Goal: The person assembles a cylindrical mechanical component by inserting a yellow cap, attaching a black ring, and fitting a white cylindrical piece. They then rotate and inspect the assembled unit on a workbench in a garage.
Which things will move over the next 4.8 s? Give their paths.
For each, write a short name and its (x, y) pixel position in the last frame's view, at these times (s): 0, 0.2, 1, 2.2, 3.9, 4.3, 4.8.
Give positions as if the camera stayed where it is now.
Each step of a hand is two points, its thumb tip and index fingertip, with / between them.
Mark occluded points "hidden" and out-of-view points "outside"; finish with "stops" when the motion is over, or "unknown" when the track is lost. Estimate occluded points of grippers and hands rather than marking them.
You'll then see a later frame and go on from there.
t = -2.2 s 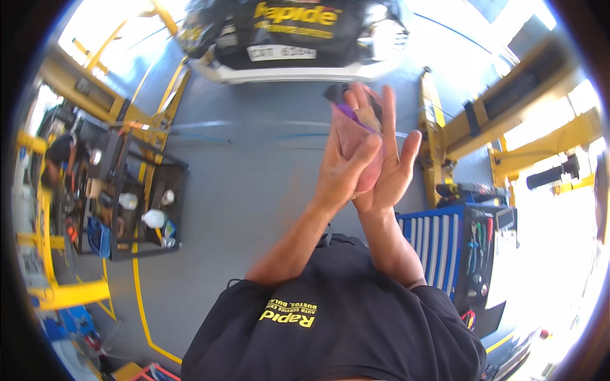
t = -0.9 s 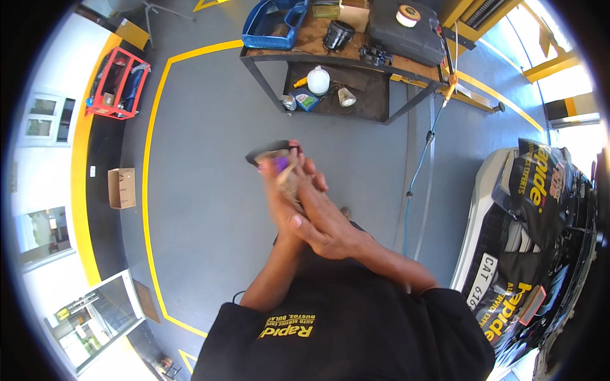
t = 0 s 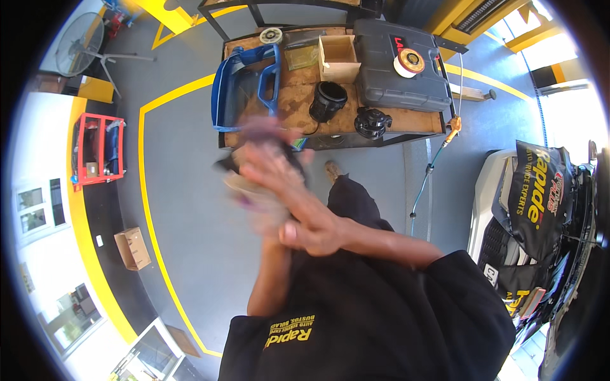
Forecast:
pink and purple cleaning rag: (259, 181) (276, 155) (300, 86) (417, 124) (426, 126) stops
black cylindrical filter housing: (328, 101) (328, 101) (328, 101) (328, 104) (249, 243) (292, 218) (287, 202)
left hand: (226, 156)/(247, 139) (248, 157)/(273, 131) (266, 86)/(270, 79) (342, 118)/(313, 86) (238, 265)/(238, 237) (293, 216)/(290, 220) (290, 198)/(290, 206)
right hand: (269, 249)/(250, 183) (279, 210)/(273, 143) (367, 78)/(296, 87) (408, 135)/(412, 120) (319, 176)/(318, 175) (308, 143)/(309, 141) (287, 119)/(285, 115)

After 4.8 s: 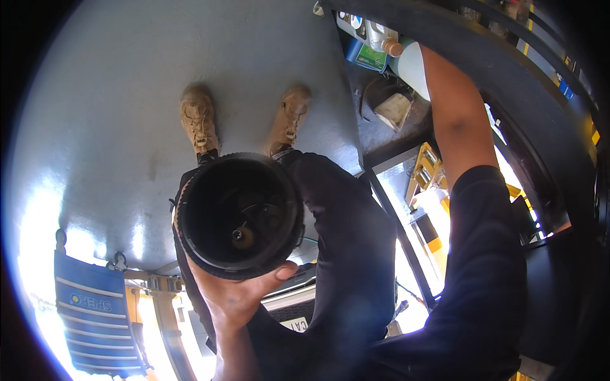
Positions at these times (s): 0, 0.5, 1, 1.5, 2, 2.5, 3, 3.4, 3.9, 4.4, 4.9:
black cylindrical filter housing: (240, 217) (279, 202) (281, 211) (323, 361) (519, 342) (524, 293) (519, 318) stops
small yellow bottle: hidden hidden (419, 5) (398, 251) (464, 374) (488, 332) (492, 338) (484, 335) (485, 344) (491, 346) (491, 336)
yellow bottle cap: hidden hidden hidden (412, 258) (459, 373) (488, 330) (491, 336) (485, 345) (485, 352) (490, 351) (492, 349)
left hand: (294, 270)/(216, 193) (331, 250)/(233, 166) (328, 252)/(232, 168) (340, 343)/(259, 318) (498, 342)/(536, 329) (504, 295)/(544, 279) (496, 323)/(526, 315) (468, 330)/(488, 319) (471, 336)/(492, 327) (478, 338)/(496, 332) (481, 339)/(500, 334)
right hand: (410, 9)/(417, 6) (420, 10)/(430, 10) (439, 27)/(449, 32) (406, 259)/(415, 260) (457, 377)/(456, 372) (487, 336)/(485, 326) (489, 340)/(491, 333) (478, 348)/(489, 343) (478, 354)/(489, 350) (485, 355)/(494, 349) (485, 351)/(497, 348)

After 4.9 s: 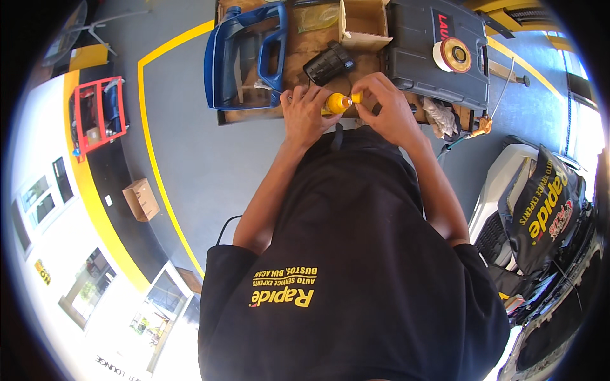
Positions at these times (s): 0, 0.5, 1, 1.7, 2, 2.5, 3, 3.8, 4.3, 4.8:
small yellow bottle: (334, 104) (325, 104) (324, 103) (325, 101) (326, 102) (326, 103) (326, 103) (325, 104) (316, 103) (315, 21)
yellow bottle cap: (356, 97) (349, 100) (347, 101) (348, 99) (348, 100) (348, 101) (348, 101) (347, 101) (346, 100) (340, 102)
left hand: (338, 113)/(331, 95) (325, 116)/(320, 94) (322, 115)/(320, 91) (323, 114)/(322, 89) (322, 114)/(322, 90) (322, 116)/(323, 90) (322, 116)/(323, 90) (320, 117)/(322, 90) (323, 112)/(312, 91) (329, 33)/(313, 13)
right hand: (362, 106)/(355, 90) (352, 109)/(349, 92) (349, 110)/(351, 95) (352, 107)/(352, 93) (352, 108)/(352, 95) (352, 109)/(352, 95) (353, 108)/(353, 94) (350, 108)/(351, 94) (348, 108)/(350, 94) (342, 108)/(345, 96)

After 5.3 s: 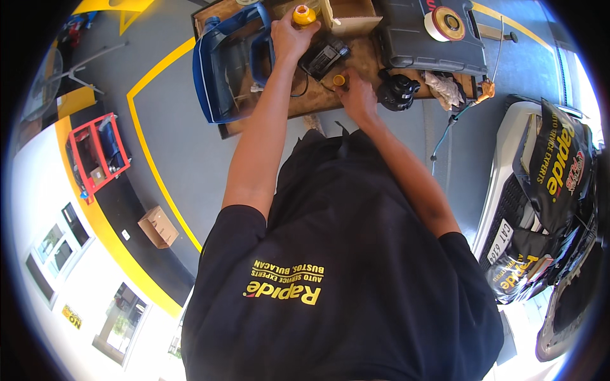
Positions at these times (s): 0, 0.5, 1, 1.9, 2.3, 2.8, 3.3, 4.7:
black cylindrical filter housing: (324, 56) (324, 56) (327, 51) (311, 104) (305, 134) (315, 136) (317, 131) (332, 132)
left hand: (319, 24)/(296, 12) (318, 57)/(293, 40) (339, 71)/(305, 41) (310, 104)/(292, 84) (322, 144)/(291, 118) (330, 148)/(305, 116) (332, 143)/(308, 111) (344, 154)/(325, 110)
right hand: (337, 89)/(347, 76) (395, 97)/(397, 99) (439, 90)/(442, 80) (355, 78)/(348, 51) (361, 85)/(342, 77) (354, 87)/(340, 78) (345, 93)/(333, 93) (355, 106)/(344, 105)

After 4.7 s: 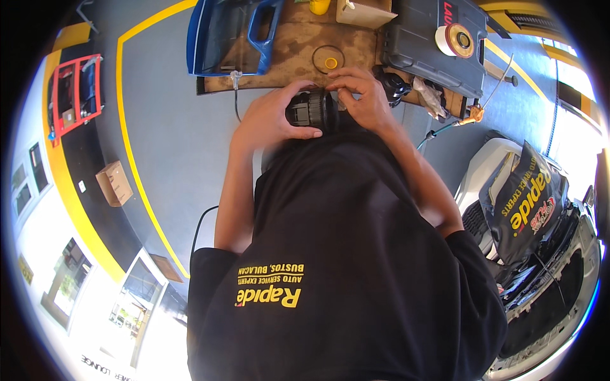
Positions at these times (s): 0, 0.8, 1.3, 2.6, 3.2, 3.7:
black cylindrical filter housing: (313, 109) (310, 115) (305, 108) (303, 108) (305, 108) (300, 107)
left hand: (319, 133)/(311, 85) (314, 140)/(306, 88) (305, 130)/(293, 81) (308, 111)/(306, 92) (309, 111)/(309, 93) (300, 104)/(304, 93)
right hand: (342, 90)/(332, 86) (342, 102)/(332, 99) (343, 79)/(336, 73) (322, 92)/(314, 89) (326, 94)/(317, 89) (327, 111)/(312, 100)

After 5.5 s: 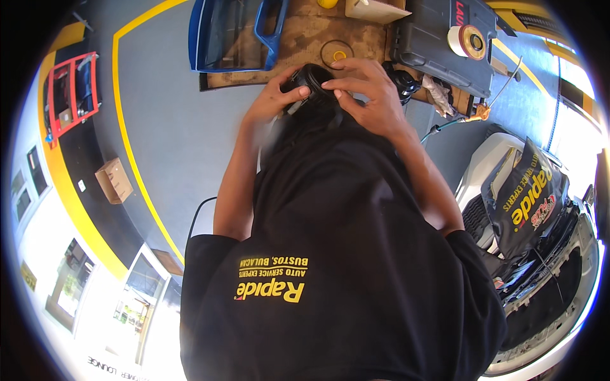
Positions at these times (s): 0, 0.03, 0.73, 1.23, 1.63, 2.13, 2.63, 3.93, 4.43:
black cylindrical filter housing: (311, 90) (310, 89) (320, 82) (311, 69) (321, 90) (339, 101) (281, 90) (256, 84) (237, 91)
yellow bottle cap: (339, 56) (339, 56) (339, 56) (339, 56) (339, 56) (339, 56) (339, 56) outside outside
left hand: (311, 91)/(310, 69) (311, 89)/(310, 68) (302, 77)/(312, 57) (292, 92)/(294, 46) (331, 144)/(265, 53) (344, 121)/(321, 61) (311, 121)/(246, 70) (276, 114)/(235, 65) (259, 116)/(218, 74)
right hand: (342, 94)/(330, 86) (344, 94)/(332, 85) (351, 92)/(327, 78) (366, 89)/(361, 62) (385, 99)/(369, 59) (368, 126)/(372, 88) (338, 125)/(334, 100) outside outside

